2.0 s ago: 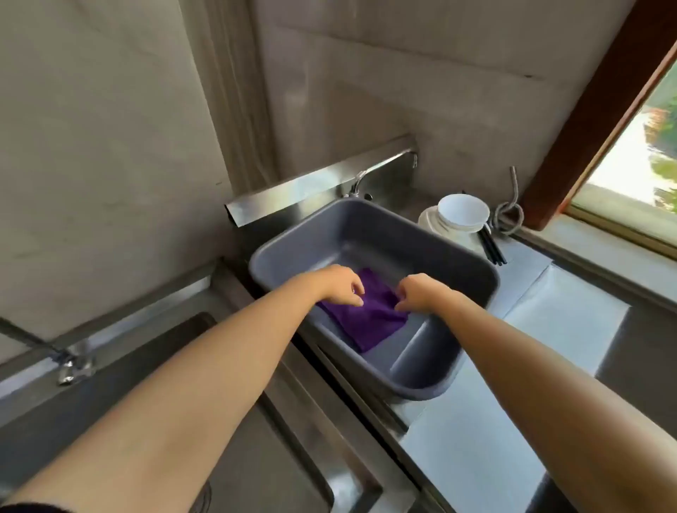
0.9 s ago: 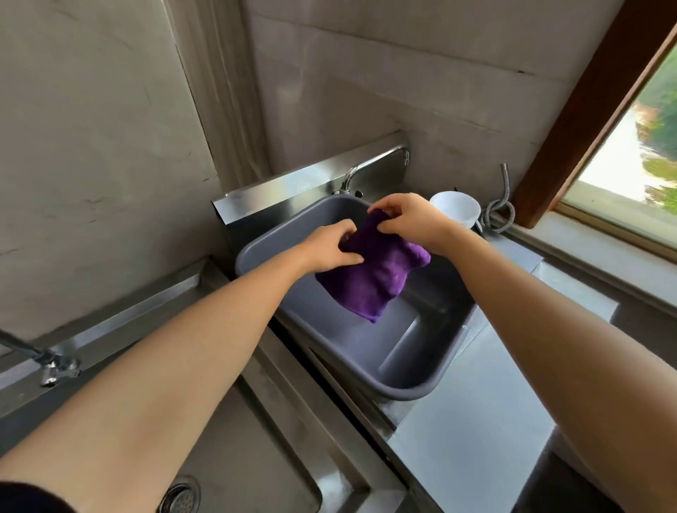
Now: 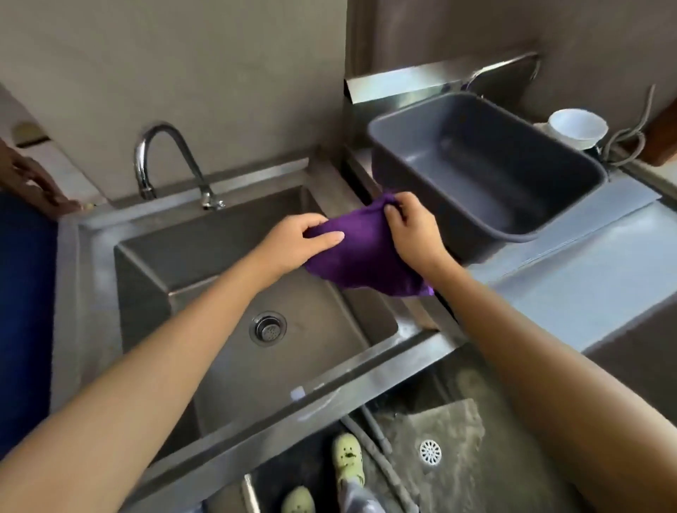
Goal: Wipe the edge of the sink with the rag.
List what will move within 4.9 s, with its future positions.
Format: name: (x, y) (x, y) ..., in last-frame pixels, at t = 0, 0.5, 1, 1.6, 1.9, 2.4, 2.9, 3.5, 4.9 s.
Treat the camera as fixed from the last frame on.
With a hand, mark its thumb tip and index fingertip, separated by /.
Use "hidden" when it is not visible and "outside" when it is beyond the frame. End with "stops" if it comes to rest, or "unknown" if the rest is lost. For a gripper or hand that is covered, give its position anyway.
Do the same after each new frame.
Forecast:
purple rag: (365, 251) (335, 381) (373, 368) (324, 407) (279, 434) (309, 422) (218, 472) (134, 468) (98, 322)
left hand: (343, 239)/(338, 241) (323, 377)/(318, 367) (243, 428)/(228, 402) (241, 425)/(227, 405) (236, 430)/(226, 404) (197, 468)/(184, 442) (121, 474)/(106, 447) (66, 444)/(55, 414) (81, 391)/(68, 380)
right hand: (390, 206)/(386, 204) (349, 366)/(348, 358) (378, 368)/(378, 344) (318, 415)/(321, 380) (266, 454)/(268, 408) (303, 441)/(296, 397) (206, 512)/(202, 439) (111, 476)/(120, 432) (91, 320)/(91, 293)

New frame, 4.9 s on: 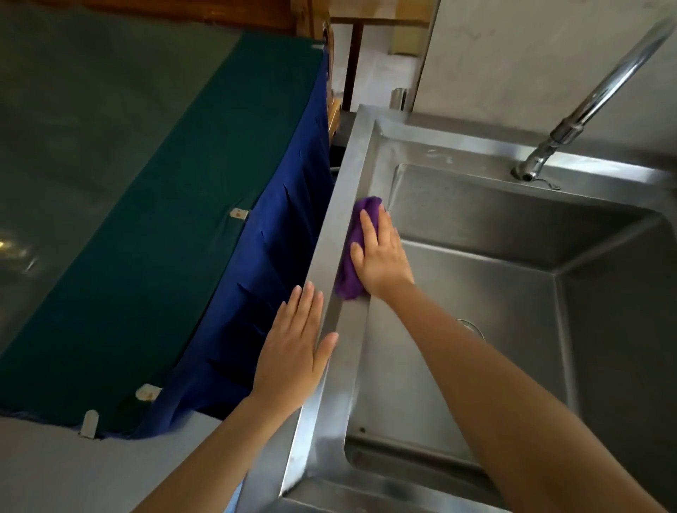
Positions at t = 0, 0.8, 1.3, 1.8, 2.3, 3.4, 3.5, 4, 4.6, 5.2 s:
purple rag: (358, 246) (373, 183) (417, 164) (480, 171) (417, 164) (364, 280) (376, 289) (563, 312) outside outside
left hand: (332, 326)/(314, 295) (366, 223)/(346, 197) (390, 188)/(368, 165) (394, 192)/(370, 172) (393, 190)/(370, 174) (363, 230)/(345, 208) (372, 237)/(349, 214) (514, 279)/(496, 247) outside outside
right hand: (355, 242)/(368, 211) (371, 178)/(382, 152) (419, 161)/(419, 148) (478, 168)/(490, 143) (423, 173)/(421, 144) (371, 298)/(353, 282) (384, 297)/(366, 280) (584, 311)/(580, 276) outside outside

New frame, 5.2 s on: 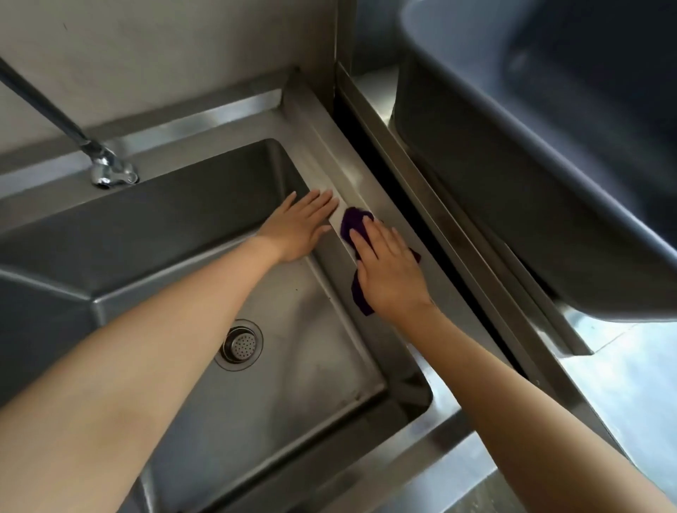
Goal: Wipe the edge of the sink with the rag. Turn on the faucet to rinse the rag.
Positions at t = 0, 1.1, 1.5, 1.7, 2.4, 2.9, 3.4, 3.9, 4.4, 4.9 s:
purple rag: (365, 254) (353, 241) (322, 193) (331, 218) (307, 235) (138, 263) (108, 298) (102, 296) (99, 293) (97, 286)
left hand: (328, 224)/(334, 194) (311, 197)/(314, 164) (304, 179)/(309, 160) (323, 194)/(324, 179) (281, 228)/(278, 223) (126, 254)/(121, 234) (89, 296)/(79, 286) (87, 292)/(76, 284) (82, 290)/(74, 282) (81, 285)/(73, 278)
right hand: (361, 260)/(358, 227) (345, 254)/(349, 223) (314, 197)/(316, 169) (326, 225)/(324, 190) (316, 246)/(319, 227) (141, 268)/(144, 239) (109, 169)/(128, 191) (96, 167)/(107, 187) (97, 165)/(113, 182) (98, 166)/(128, 177)

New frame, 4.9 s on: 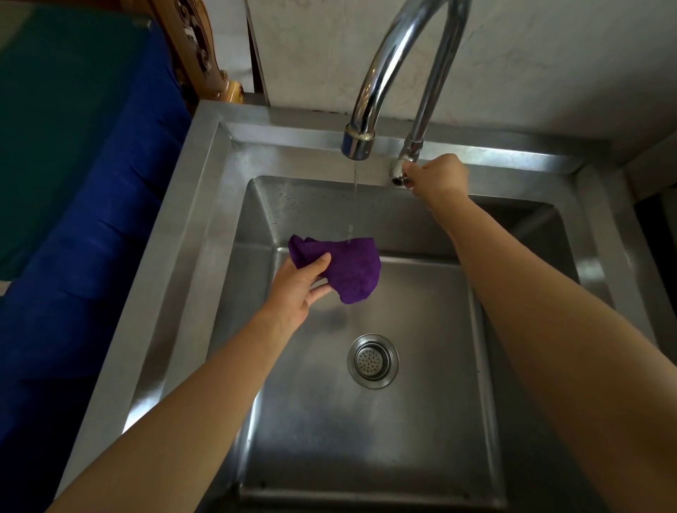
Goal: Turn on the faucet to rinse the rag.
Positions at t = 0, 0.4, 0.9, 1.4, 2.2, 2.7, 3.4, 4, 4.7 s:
purple rag: (342, 265) (347, 248) (342, 254) (347, 259) (353, 259) (345, 270) (348, 268) (358, 267) (356, 263)
left hand: (333, 258)/(327, 247) (334, 245)/(327, 228) (321, 229)/(331, 237) (324, 223)/(338, 244) (334, 243)/(335, 249) (341, 225)/(346, 237) (343, 232)/(355, 245) (340, 242)/(346, 244) (347, 229)/(353, 248)
right hand: (404, 163)/(412, 181) (414, 207)/(391, 225) (356, 245)/(350, 239) (357, 244)/(352, 236) (386, 243)/(377, 251) (358, 269)/(341, 251) (349, 256)/(349, 242) (371, 246)/(364, 245) (359, 230)/(353, 246)

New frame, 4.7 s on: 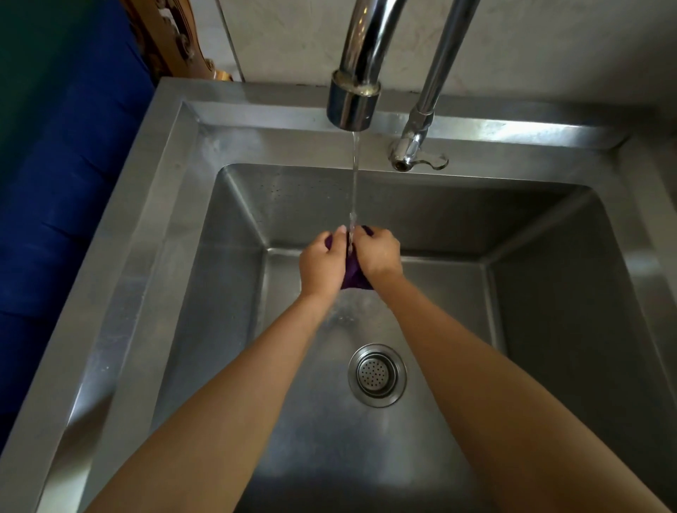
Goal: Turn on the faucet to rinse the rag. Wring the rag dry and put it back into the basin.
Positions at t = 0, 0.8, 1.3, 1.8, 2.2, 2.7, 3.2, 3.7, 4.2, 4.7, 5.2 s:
purple rag: (352, 264) (347, 254) (349, 267) (352, 265) (354, 270) (358, 259) (358, 265) (356, 267) (357, 279) (372, 275) (359, 303)
left hand: (340, 224)/(349, 246) (357, 208)/(362, 221) (344, 216)/(341, 241) (333, 241)/(337, 239) (344, 239)/(346, 241) (334, 220)/(352, 228) (347, 230)/(352, 229) (346, 234)/(351, 232) (351, 241)/(352, 240) (360, 232)/(364, 242) (352, 262)/(362, 284)
right hand: (355, 225)/(349, 244) (341, 294)/(349, 285) (345, 280)/(352, 276) (371, 249)/(364, 244) (374, 243)/(359, 252) (457, 138)/(429, 157) (412, 144)/(413, 179) (415, 149)/(410, 168) (424, 151)/(409, 176) (393, 245)/(364, 268) (352, 270)/(366, 284)

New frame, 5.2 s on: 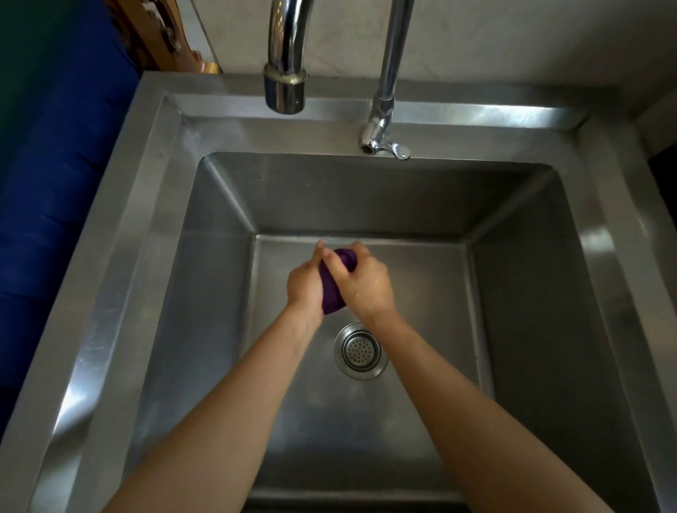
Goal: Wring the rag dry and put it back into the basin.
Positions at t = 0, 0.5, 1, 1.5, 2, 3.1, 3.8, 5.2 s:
purple rag: (335, 280) (337, 285) (329, 297) (334, 290) (335, 285) (331, 280) (336, 287) (336, 296)
left hand: (329, 242)/(339, 263) (315, 250)/(321, 267) (338, 298)/(349, 300) (349, 316)/(343, 303) (338, 302)/(327, 298) (314, 251)/(326, 290) (325, 257)/(324, 291) (336, 252)/(317, 288)
right hand: (325, 248)/(341, 262) (342, 252)/(339, 263) (344, 287)/(319, 254) (347, 275)/(344, 266) (345, 281)/(353, 278) (332, 248)/(336, 280) (342, 258)/(345, 288) (342, 274)/(336, 295)

